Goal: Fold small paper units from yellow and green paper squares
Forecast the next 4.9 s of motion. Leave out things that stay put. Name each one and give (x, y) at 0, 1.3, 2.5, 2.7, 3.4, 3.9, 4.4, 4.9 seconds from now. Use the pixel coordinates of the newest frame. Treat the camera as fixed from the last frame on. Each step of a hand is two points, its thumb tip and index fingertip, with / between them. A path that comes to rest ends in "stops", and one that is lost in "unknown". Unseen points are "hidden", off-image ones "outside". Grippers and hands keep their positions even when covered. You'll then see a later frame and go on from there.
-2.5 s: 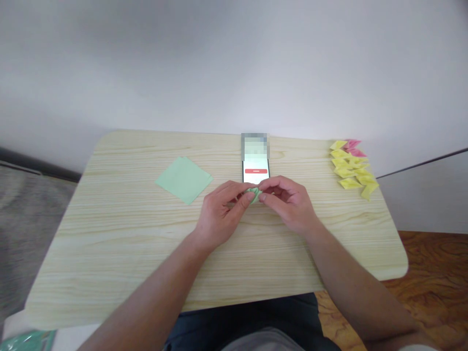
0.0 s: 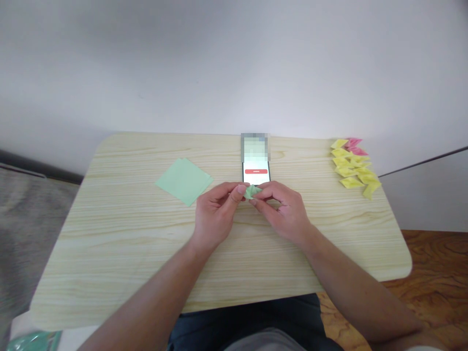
small folded green paper unit: (252, 192) (258, 211) (258, 203) stops
left hand: (245, 189)/(249, 187) (251, 216)/(253, 216) (251, 205)/(252, 206) stops
right hand: (255, 201)/(254, 202) (266, 216)/(261, 217) (268, 206)/(264, 206) (267, 205)/(264, 205) (265, 205)/(264, 206) (264, 208)/(265, 207) (263, 206)/(265, 204) (266, 201)/(266, 202)

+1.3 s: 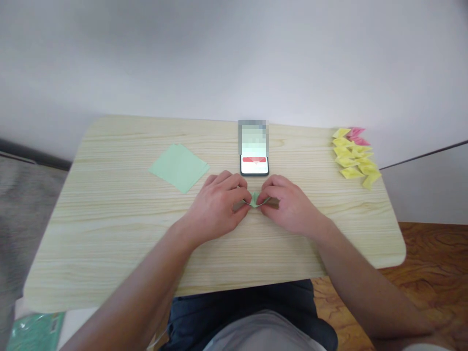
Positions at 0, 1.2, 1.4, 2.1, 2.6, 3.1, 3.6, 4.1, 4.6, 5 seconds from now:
small folded green paper unit: (254, 200) (255, 191) (256, 190) (255, 191) stops
left hand: (247, 204)/(249, 205) (248, 193)/(249, 194) (248, 192)/(249, 193) (250, 194)/(247, 194) (250, 194)/(246, 197) (250, 196)/(248, 191) (249, 193)/(248, 194) (248, 194)/(249, 193) stops
right hand: (263, 204)/(258, 205) (265, 195)/(261, 195) (264, 193)/(261, 194) (262, 194)/(261, 195) (261, 196)/(263, 196) (260, 195)/(263, 193) (263, 190)/(263, 191) (266, 194)/(262, 192) stops

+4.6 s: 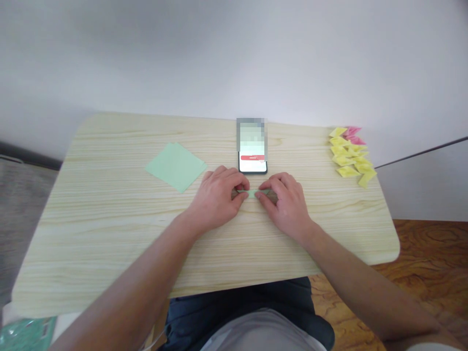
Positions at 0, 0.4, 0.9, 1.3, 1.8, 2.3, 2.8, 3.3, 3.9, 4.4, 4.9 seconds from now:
small folded green paper unit: (252, 194) (253, 194) (254, 192) (250, 193) (251, 194) (250, 193) (251, 191) (247, 192) (249, 193) (250, 193) (277, 197)
left hand: (244, 193)/(246, 192) (243, 194)/(246, 192) (245, 193)/(246, 191) (245, 193)/(245, 191) (240, 193)/(245, 195) (240, 194)/(246, 194) (240, 195)/(248, 194) (236, 191)/(243, 186) (238, 189)/(244, 192) (240, 190)/(245, 193) (246, 195)/(253, 183)
right hand: (260, 194)/(261, 190) (262, 196)/(261, 190) (254, 194)/(260, 188) (253, 191)/(259, 189) (259, 192)/(259, 190) (256, 192)/(252, 191) (256, 192)/(252, 189) (257, 190)/(256, 191) (258, 190)/(257, 192) (256, 192)/(256, 191) (281, 195)/(278, 194)

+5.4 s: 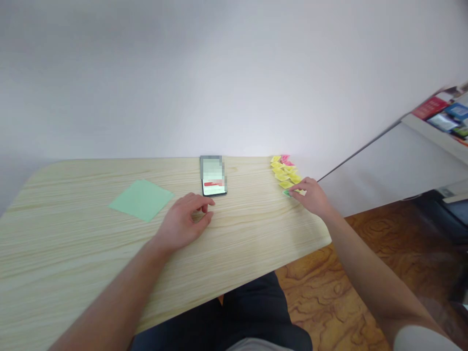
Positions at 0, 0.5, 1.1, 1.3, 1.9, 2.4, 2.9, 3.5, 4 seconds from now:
left hand: (210, 213)/(213, 205) (210, 212)/(213, 205) (208, 210)/(212, 204) (207, 207)/(210, 204) (136, 206)/(120, 194) (141, 209)/(125, 196) (141, 208)/(132, 201) (136, 201)/(127, 192) (139, 200)/(132, 190)
right hand: (290, 192)/(290, 190) (291, 192)/(289, 190) (295, 189)/(290, 187) (270, 202)/(265, 201) (202, 242)/(194, 242) (157, 216)/(169, 205) stops

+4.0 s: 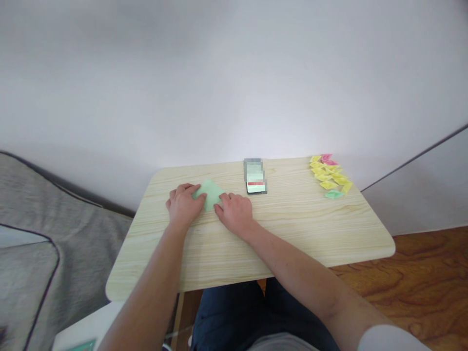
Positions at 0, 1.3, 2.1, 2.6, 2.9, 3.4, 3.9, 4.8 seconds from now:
green paper square: (208, 194) (217, 195) (262, 218) (262, 218) (255, 215) (254, 204) (258, 211) (260, 223)
green paper square: hidden (216, 197) (260, 219) (259, 219) (247, 224) (208, 197) stops
left hand: (204, 194)/(199, 186) (214, 198)/(213, 198) (252, 225)/(254, 222) (253, 226)/(251, 226) (244, 221)/(241, 224) (199, 193)/(198, 196) (224, 210)/(223, 200) (252, 232)/(252, 218)
right hand: (217, 205)/(222, 200) (233, 201)/(236, 192) (277, 217)/(275, 212) (277, 215)/(272, 214) (266, 209)/(264, 216) (267, 206)/(267, 212) (273, 219)/(269, 218) (270, 222)/(275, 228)

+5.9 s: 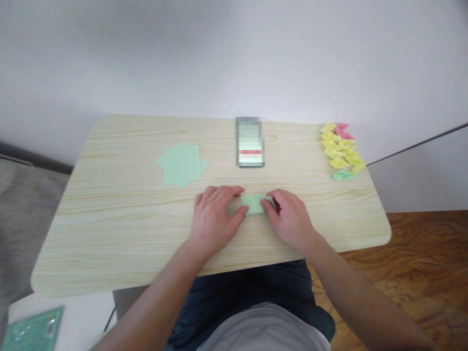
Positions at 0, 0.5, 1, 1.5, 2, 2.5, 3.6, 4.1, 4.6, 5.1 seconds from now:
right hand: (266, 202)/(266, 204) (265, 202)/(266, 203) (264, 202)/(266, 204) (264, 203)/(267, 204) (265, 202)/(268, 193) (269, 203)/(274, 187) (270, 210)/(271, 198) (268, 208)/(273, 198) (258, 211)/(272, 199) (274, 210)/(272, 200)

